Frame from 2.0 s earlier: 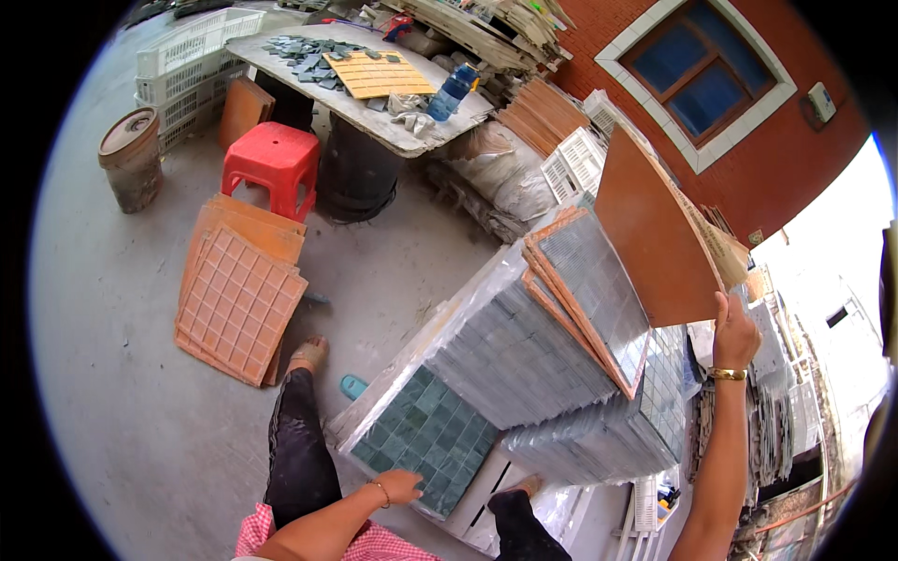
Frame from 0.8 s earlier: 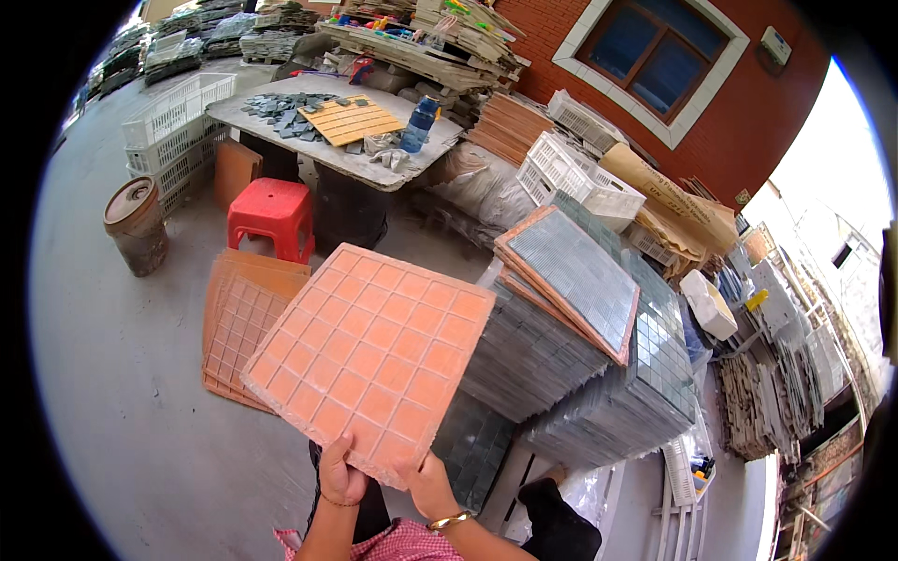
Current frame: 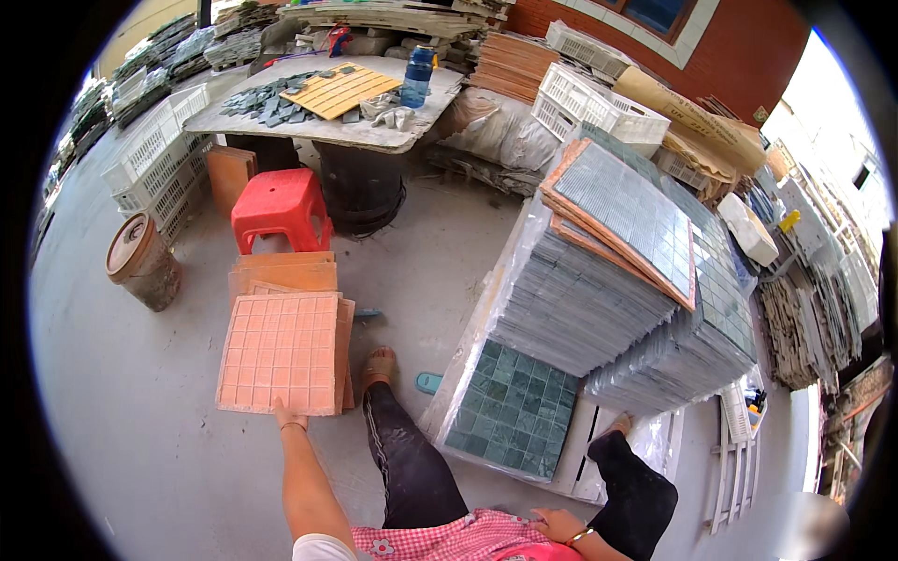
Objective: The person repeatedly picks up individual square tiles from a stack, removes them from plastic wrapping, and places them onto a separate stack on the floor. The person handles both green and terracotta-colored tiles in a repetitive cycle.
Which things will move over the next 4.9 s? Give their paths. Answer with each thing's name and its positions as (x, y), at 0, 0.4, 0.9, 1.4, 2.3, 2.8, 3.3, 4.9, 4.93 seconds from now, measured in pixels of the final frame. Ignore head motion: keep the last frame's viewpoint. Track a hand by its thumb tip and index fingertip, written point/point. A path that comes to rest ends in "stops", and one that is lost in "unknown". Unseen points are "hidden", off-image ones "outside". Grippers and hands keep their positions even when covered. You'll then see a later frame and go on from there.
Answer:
terracotta grid tray: (281, 352) (300, 356) stops
clear plastic sheet: hidden hidden (659, 469) (636, 468) (565, 447) (513, 458) (512, 435) (513, 413) (513, 413)
left hand: (273, 393)/(284, 391) (282, 380)/(286, 374) (421, 422)/(417, 413) (409, 420)/(398, 410) (533, 456)/(541, 452) (462, 443)/(470, 439) (452, 389)/(455, 391) (491, 373)/(491, 350) (492, 375)/(491, 352)
right hand: (531, 526)/(533, 511) (519, 525)/(518, 512) (660, 478)/(656, 476) (637, 460)/(626, 461) (585, 485)/(593, 457) (564, 485)/(564, 480) (568, 415)/(571, 420) (536, 426)/(543, 404) (537, 426)/(544, 403)

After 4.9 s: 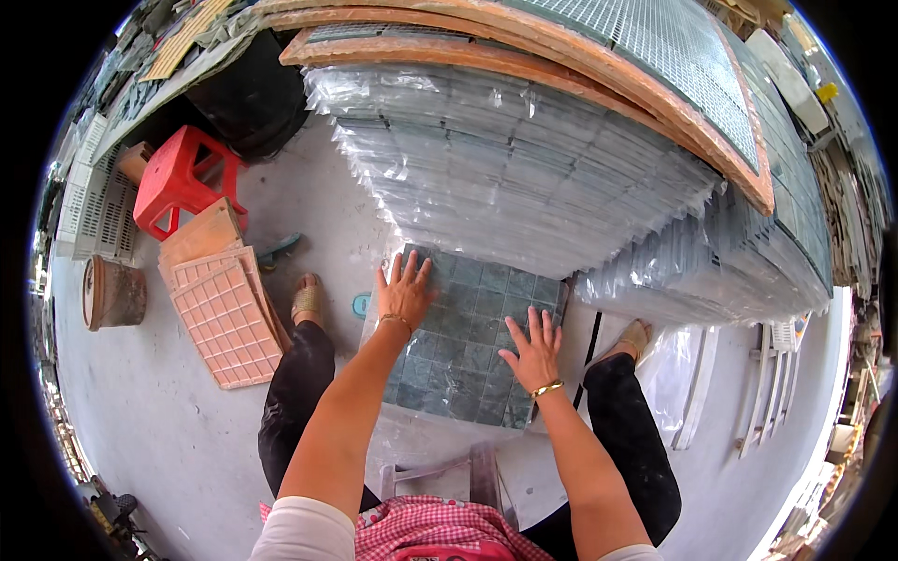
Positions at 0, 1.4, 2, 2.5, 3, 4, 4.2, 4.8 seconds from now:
green mosaic tile sheet: (648, 49) (648, 49) (585, 9) outside outside (493, 320) (489, 361) (472, 332)
clear plastic sheet: (466, 341) (465, 346) (448, 353) (448, 353) (448, 353) (448, 353) (448, 353) hidden
left hand: (432, 290)/(425, 258) (434, 398)/(425, 364) (436, 414)/(429, 383) (436, 409)/(431, 377) (445, 394)/(439, 363) (387, 402)/(395, 388) (405, 402)/(409, 398) (409, 323)/(407, 326)
right hand: (505, 353)/(512, 321) (504, 385)/(511, 338) (575, 51)/(576, 2) (578, 10)/outside unknown

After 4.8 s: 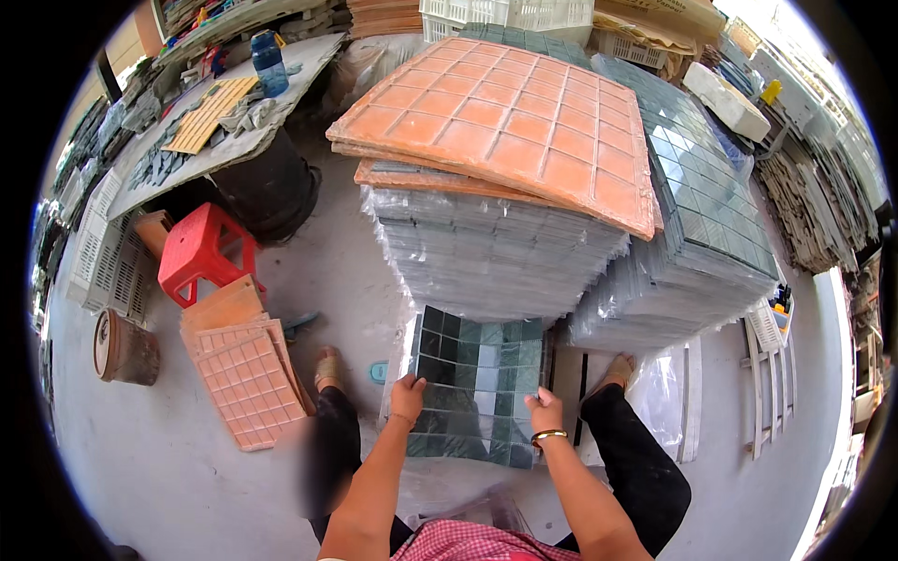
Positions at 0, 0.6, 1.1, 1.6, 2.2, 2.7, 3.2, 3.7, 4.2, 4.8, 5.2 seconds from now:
terracotta grid tray: (505, 123) (505, 123) (505, 123) (505, 123) (505, 123) (505, 123) (505, 123) (505, 123) (505, 123) (516, 109) (518, 75)
left hand: (423, 380)/(421, 384) (413, 393)/(399, 375) (408, 397)/(398, 376) (411, 415)/(395, 397) (411, 419)/(394, 398) (413, 417)/(394, 398) (392, 418)/(392, 420) (412, 423)/(391, 411) (406, 421)/(397, 403) (592, 228)/(615, 181) (599, 125)/(601, 108)
right hand: (525, 397)/(527, 397) (526, 410)/(545, 393) (525, 410)/(541, 395) (524, 424)/(542, 401) (521, 427)/(541, 404) (519, 425)/(540, 403) (537, 426)/(533, 433) (512, 435)/(538, 422) (632, 383)/(642, 382) (519, 470)/(511, 444) (530, 457)/(522, 450)

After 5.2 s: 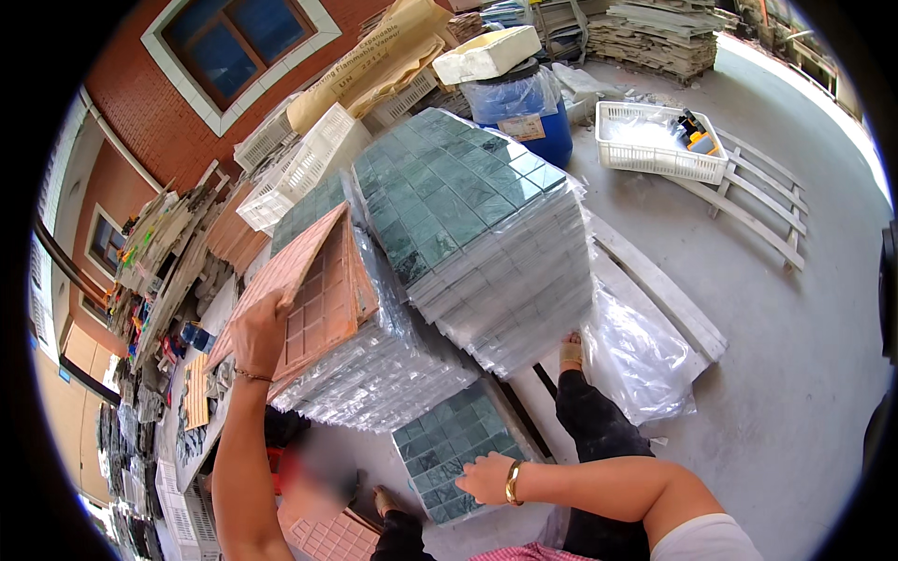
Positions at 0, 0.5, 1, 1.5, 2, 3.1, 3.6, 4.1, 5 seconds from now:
terracotta grid tray: (281, 280) (280, 288) (284, 306) (289, 306) (300, 331) (290, 307) (181, 262) (270, 543) (341, 536)
green mosaic tile sheet: hidden hidden hidden hidden hidden (297, 365) (294, 331) stops
left hand: (288, 307)/(283, 296) (301, 332)/(296, 330) (306, 359)/(303, 362) (307, 387)/(303, 379) (300, 411)/(300, 406) (253, 355)/(263, 361) (125, 351)/(131, 338) outside outside
right hand: (481, 488)/(478, 485) (488, 487)/(485, 478) (485, 492)/(478, 478) (372, 390)/(365, 401) (340, 376)/(353, 396) (302, 366)/(286, 337) (312, 358)/(305, 328) (516, 477)/(511, 461) (548, 464)/(545, 446)

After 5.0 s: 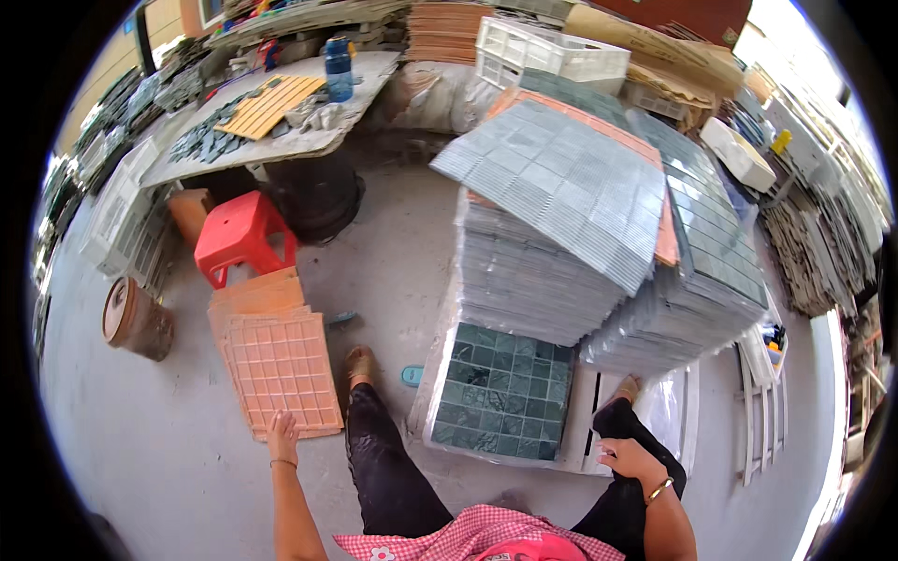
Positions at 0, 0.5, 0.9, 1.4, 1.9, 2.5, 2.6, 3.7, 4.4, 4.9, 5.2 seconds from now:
clear plastic sheet: hidden (670, 434) (670, 434) (662, 424) (671, 424) (701, 428) (711, 426) (669, 440) (551, 451) (486, 458) (497, 422)
left hand: (277, 420)/(279, 413) (385, 437)/(369, 425) (388, 435)/(374, 424) (388, 436)/(376, 426) (380, 433)/(370, 426) (383, 438)/(379, 428) (443, 447)/(442, 436) (676, 408)/(674, 389) (506, 442)/(508, 423) (437, 433)/(441, 408) (415, 375)/(409, 361)
right hand: (599, 458)/(600, 443) (625, 452)/(621, 452) (606, 446)/(621, 443) (631, 440)/(635, 436) (672, 428)/(668, 432) (712, 394)/(709, 394) (703, 392)/(700, 393) (631, 490)/(642, 487) (557, 480)/(562, 459) (553, 452)/(549, 448) (558, 383)/(561, 387)

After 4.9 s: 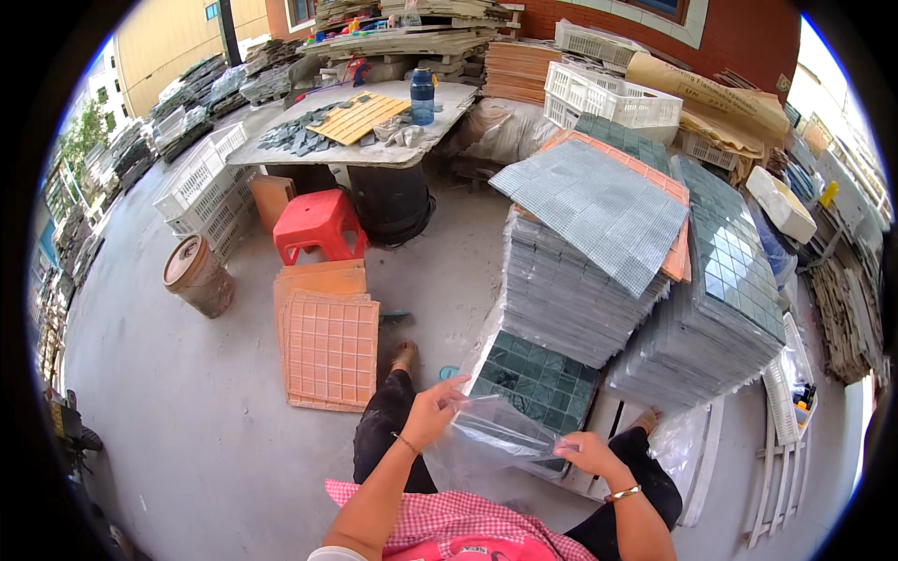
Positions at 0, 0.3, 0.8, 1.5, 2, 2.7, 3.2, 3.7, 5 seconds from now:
green mosaic tile sheet: (596, 210) (596, 210) (596, 210) (596, 210) (596, 210) (600, 201) (592, 200) (583, 196) (543, 452)
clear plastic sheet: (498, 438) (517, 418) (523, 404) stops
left hand: (461, 407)/(470, 385) (454, 361)/(452, 348) (497, 446)/(504, 418) (492, 443)/(498, 415) (516, 436)/(512, 407) (515, 431)/(515, 417) (506, 420)/(504, 415) (517, 425)/(516, 415) (499, 446)/(496, 446)
right hand: (561, 454)/(559, 451) (581, 397)/(583, 402) (595, 375)/(603, 364) (552, 410)/(560, 389) (621, 317)/(603, 301) (661, 217)/(662, 214) (673, 236)/(660, 214) (662, 203)/(651, 198) (590, 420)/(599, 421)

